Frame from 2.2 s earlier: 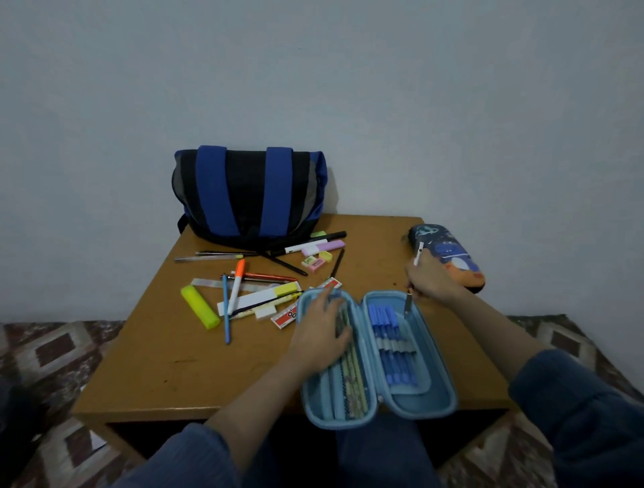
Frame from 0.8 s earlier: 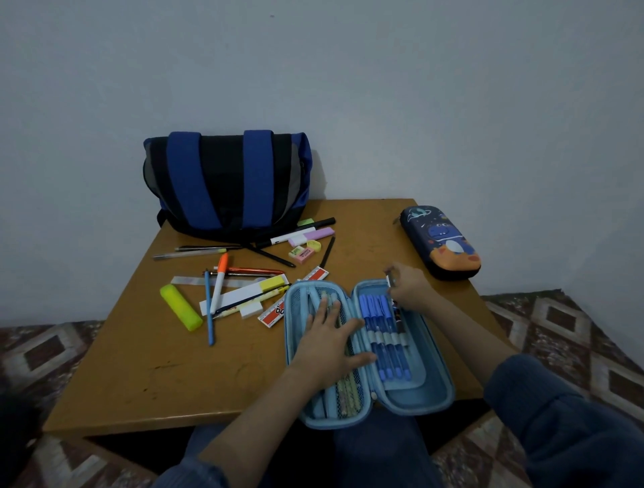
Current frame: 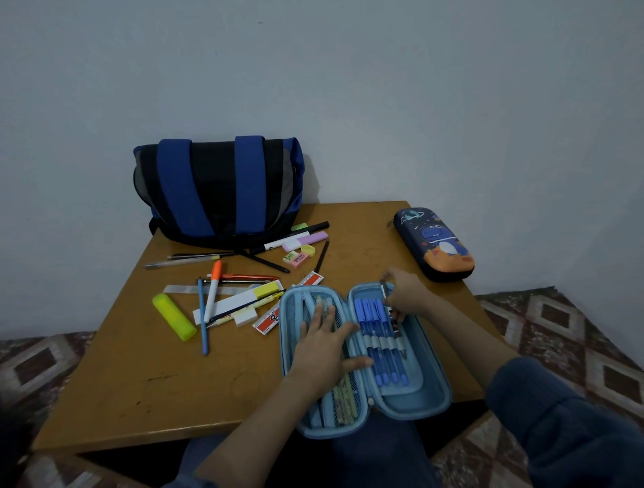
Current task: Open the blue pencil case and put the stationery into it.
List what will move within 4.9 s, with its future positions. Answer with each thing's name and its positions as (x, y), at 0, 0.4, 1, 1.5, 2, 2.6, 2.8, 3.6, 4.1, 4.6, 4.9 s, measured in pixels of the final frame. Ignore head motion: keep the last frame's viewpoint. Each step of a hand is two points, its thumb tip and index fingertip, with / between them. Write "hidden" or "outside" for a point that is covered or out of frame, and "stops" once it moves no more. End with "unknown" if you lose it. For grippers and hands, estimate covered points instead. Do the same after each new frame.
black and white pen: (392, 320) (395, 326) (401, 344) (387, 357) stops
red and white ruler: (285, 305) (285, 305) (285, 305) (285, 305) (285, 305) (284, 306) (284, 302) (311, 255) (325, 320) (332, 334) (319, 364)
left hand: (372, 357)/(357, 320) (372, 357)/(357, 320) (371, 357)/(357, 320) (336, 327)/(329, 296) (237, 338)/(218, 307) (234, 341)/(220, 306) (234, 339)/(221, 307) (253, 344)/(250, 351) (313, 359)/(305, 365) (311, 353)/(302, 364) (301, 346)/(301, 361)
right hand: (386, 299)/(380, 283) (389, 302)/(381, 287) (391, 319)/(382, 300) (393, 303)/(386, 285) (316, 277)/(304, 278) (305, 283)/(296, 279) (313, 278)/(309, 279) (329, 271)/(328, 275) (337, 340)/(340, 342) (343, 359)/(346, 361) (336, 382)/(336, 383)

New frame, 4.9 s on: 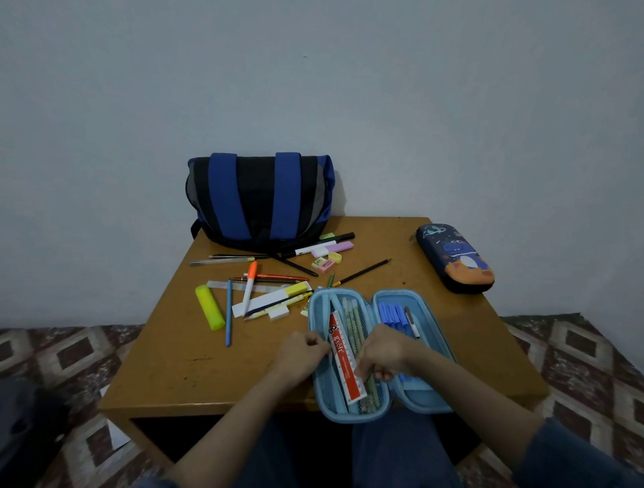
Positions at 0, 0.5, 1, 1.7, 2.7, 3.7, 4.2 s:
red and white ruler: (345, 358) (332, 357) (331, 364) stops
white marker with black cap: (309, 249) (309, 249) (309, 249) (309, 249) (300, 250) (295, 236) (333, 261)
left hand: (329, 340)/(329, 353) (328, 342)/(325, 354) (300, 331)/(305, 340) (196, 326)/(184, 311) (241, 310)/(236, 290) (241, 310)/(238, 294) (319, 325)/(311, 337)
right hand: (361, 374)/(362, 374) (337, 365)/(343, 369) (319, 347)/(316, 317) (304, 328)/(308, 321) (303, 255)/(298, 247) (292, 237)/(288, 228) (337, 243)/(346, 223)

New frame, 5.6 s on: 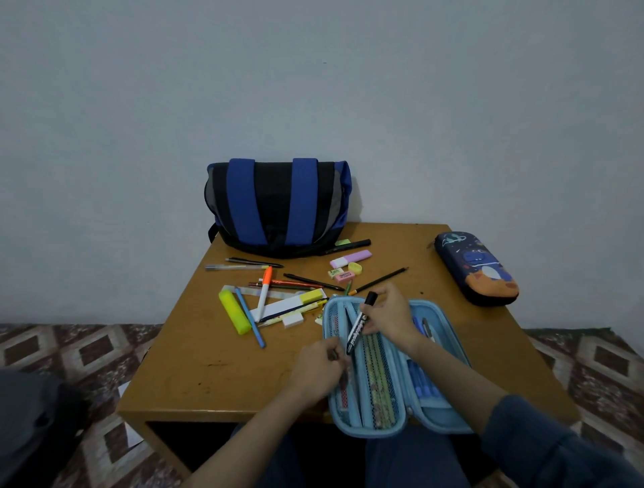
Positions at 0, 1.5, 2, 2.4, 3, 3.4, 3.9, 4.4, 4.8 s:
white marker with black cap: (360, 322) (335, 384) stops
large yellow highlighter: (234, 312) (234, 312) (234, 312) (234, 310) (286, 271) (354, 285) (371, 305) (356, 342) (353, 356)
left hand: (346, 349)/(345, 359) (215, 336)/(205, 317) (206, 341)/(202, 314) (206, 340)/(202, 315) (206, 341)/(203, 317) (210, 339)/(204, 321) (365, 365)/(341, 338) (343, 366)/(331, 345) (347, 362)/(337, 324)
right hand: (361, 307)/(368, 295) (304, 310)/(300, 317) (233, 321)/(249, 311) (231, 317)/(249, 307) (293, 277)/(292, 278) (366, 275)/(366, 281) (372, 281)/(375, 293) (350, 318)/(354, 313) (343, 329)/(354, 329)

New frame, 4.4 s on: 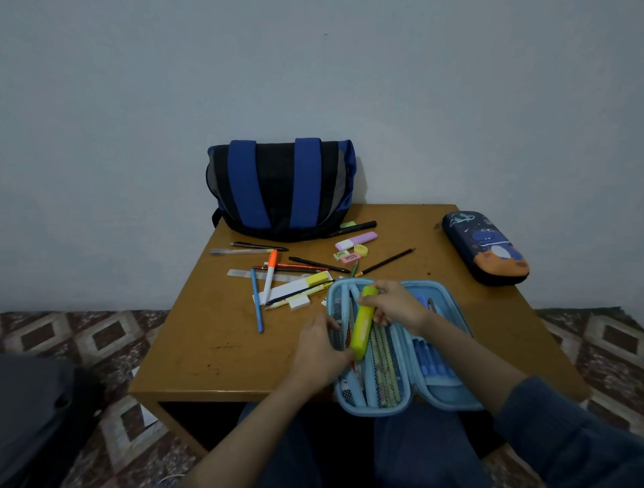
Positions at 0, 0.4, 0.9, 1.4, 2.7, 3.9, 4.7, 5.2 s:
large yellow highlighter: (363, 323) (360, 337) (356, 340) (359, 352) (359, 358) (357, 345) (359, 357) (359, 357)
left hand: (351, 347)/(339, 327) (355, 343)/(344, 306) (350, 344)/(341, 308) (341, 334)/(335, 339) (358, 344)/(360, 332) (353, 336)/(355, 321) (334, 319)/(339, 306) (351, 351)/(341, 311)
right hand: (357, 299)/(360, 295) (350, 311)/(361, 310) (348, 315)/(353, 301) (348, 306)/(361, 320) (375, 316)/(363, 321) (383, 335)/(390, 337) (369, 324)/(369, 327) (366, 320)/(367, 307)

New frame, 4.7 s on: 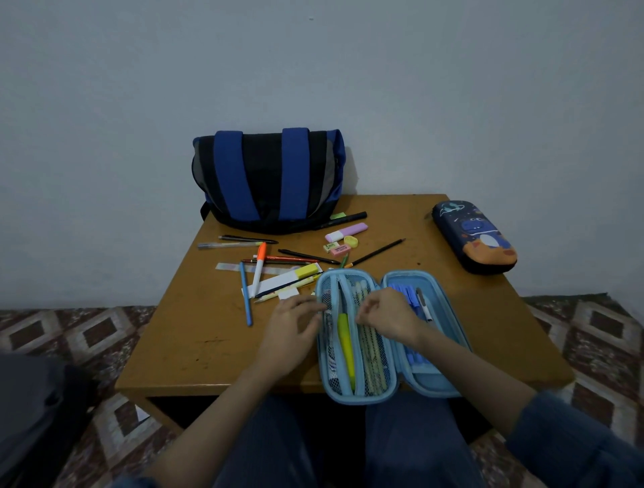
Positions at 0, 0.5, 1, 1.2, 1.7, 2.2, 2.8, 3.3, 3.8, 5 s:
pink eraser: (340, 250) (340, 250) (340, 250) (340, 250) (338, 250) (347, 269) (346, 291) (341, 300) stops
left hand: (322, 310)/(328, 298) (340, 342)/(331, 302) (308, 314)/(297, 282) (308, 312)/(298, 282) (310, 312)/(298, 282) (313, 302)/(304, 295) (334, 307)/(329, 315) (328, 307)/(329, 315) (335, 305)/(335, 313) (316, 310)/(306, 282)
right hand: (358, 315)/(358, 317) (355, 311)/(357, 298) (354, 242)/(350, 247) (342, 247)/(348, 251) (329, 247)/(341, 246) (339, 278)/(347, 264) (343, 305)/(344, 281) (337, 306)/(335, 289) (340, 300)/(337, 292) (350, 265)/(350, 274)

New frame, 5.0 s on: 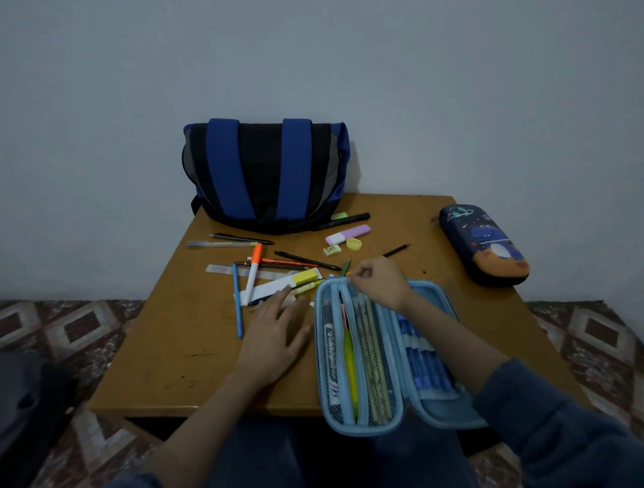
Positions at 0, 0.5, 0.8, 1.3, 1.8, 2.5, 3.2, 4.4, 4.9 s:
small round yellow sharpener: (354, 244) (352, 243) (356, 252) (359, 261) (347, 300) hidden hidden hidden hidden
left hand: (315, 323)/(304, 290) (304, 318)/(293, 283) (305, 318)/(294, 282) (314, 317)/(305, 303) (340, 308)/(328, 322) (336, 313)/(331, 327) (344, 350)/(336, 297) (339, 346)/(334, 303) (338, 345)/(334, 303)
right hand: (353, 274)/(353, 283) (361, 246)/(352, 231) (354, 254)/(356, 242) (361, 264)/(353, 253) (351, 296)/(347, 290) (342, 296)/(338, 295) (349, 312)/(369, 311) (341, 279)/(351, 288) (341, 279)/(350, 287)

